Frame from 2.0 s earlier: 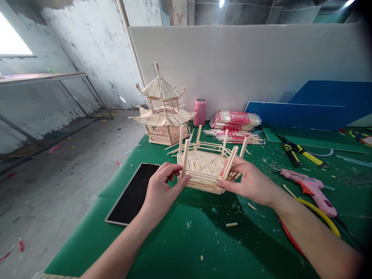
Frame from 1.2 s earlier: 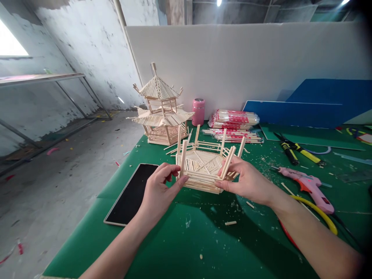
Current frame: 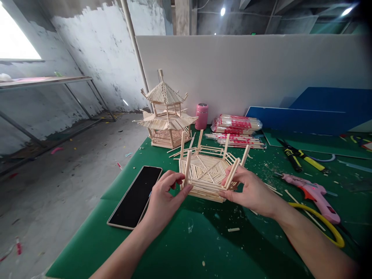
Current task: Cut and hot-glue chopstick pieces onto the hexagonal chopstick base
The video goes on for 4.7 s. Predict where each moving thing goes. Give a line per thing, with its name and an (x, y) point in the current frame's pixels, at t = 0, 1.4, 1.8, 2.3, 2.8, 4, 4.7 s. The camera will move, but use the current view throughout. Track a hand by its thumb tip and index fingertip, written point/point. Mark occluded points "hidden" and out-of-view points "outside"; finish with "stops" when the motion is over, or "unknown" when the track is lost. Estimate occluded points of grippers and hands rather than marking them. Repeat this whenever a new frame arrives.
short chopstick piece: (234, 229) (234, 229) (234, 229) (234, 229) (234, 229) (237, 227) (222, 233)
left hand: (190, 185)/(187, 181) (188, 190)/(186, 186) (188, 190)/(186, 187) (189, 192)/(187, 184) (189, 204)/(190, 195) (226, 250)/(232, 242) (226, 238)/(228, 243)
right hand: (222, 194)/(221, 191) (222, 198)/(223, 196) (221, 197)/(224, 197) (222, 196)/(224, 195) (226, 203)/(227, 200) (241, 231)/(241, 236) (237, 242)/(233, 243)

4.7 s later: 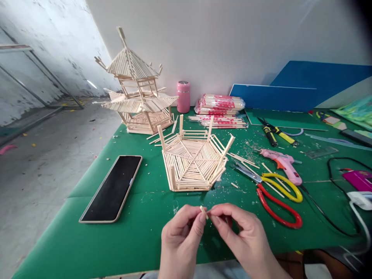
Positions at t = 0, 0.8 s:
left hand: (208, 216)/(210, 219) (208, 208)/(210, 209)
right hand: (218, 217)/(214, 218) (289, 179)/(291, 172)

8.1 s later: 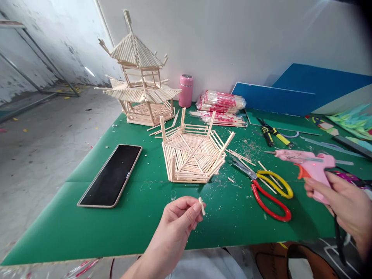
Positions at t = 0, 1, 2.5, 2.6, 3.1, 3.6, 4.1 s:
hexagonal chopstick base: (192, 155) (193, 156) (180, 153) stops
short chopstick piece: (202, 206) (192, 201) (176, 172) stops
pink hot glue gun: (311, 165) (286, 165) stops
left hand: (204, 205)/(203, 211) (193, 201)/(195, 204) (174, 177)/(178, 175) stops
right hand: (300, 178)/(301, 174) (212, 180)/(211, 174) (188, 172)/(177, 171) (187, 171)/(177, 171) (184, 171)/(178, 173) (184, 171)/(176, 172) (184, 171)/(180, 174)

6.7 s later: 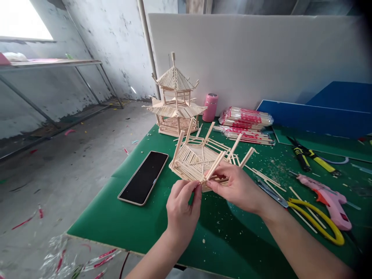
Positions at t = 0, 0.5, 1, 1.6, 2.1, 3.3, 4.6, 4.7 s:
hexagonal chopstick base: (203, 163) (203, 162) (203, 162) (210, 163) (213, 168) stops
left hand: (200, 187)/(202, 185) (200, 186)/(203, 185) (200, 186)/(203, 186) (184, 188)/(177, 171) (194, 197)/(195, 178) (199, 191)/(201, 185) (202, 193)/(206, 192) (202, 193)/(206, 192)
right hand: (209, 183)/(201, 183) (208, 183)/(201, 182) (209, 184)/(201, 182) (227, 185)/(220, 187) (235, 197)/(228, 195) (227, 200)/(228, 192) (234, 197)/(233, 193) (234, 197)/(233, 193)

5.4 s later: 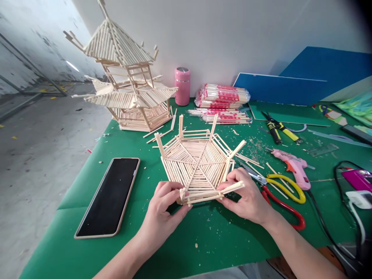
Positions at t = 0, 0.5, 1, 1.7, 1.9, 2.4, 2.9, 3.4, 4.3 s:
hexagonal chopstick base: (196, 167) (197, 167) (197, 173) (196, 171) (196, 170) (197, 169) (196, 169) (196, 172) (195, 179)
left hand: (187, 202)/(190, 200) (187, 203)/(190, 198) (189, 206)/(186, 190) (187, 206)/(186, 194) (187, 206)/(188, 196) (186, 207)/(188, 194) (153, 170)/(152, 155) (164, 162)/(169, 151) (165, 229)/(163, 204)
right hand: (221, 194)/(219, 191) (221, 196)/(218, 187) (219, 197)/(219, 189) (220, 197)/(219, 191) (220, 195)/(219, 190) (223, 196)/(221, 183) (245, 195)/(244, 177) (236, 198)/(238, 173) (233, 160)/(225, 144)

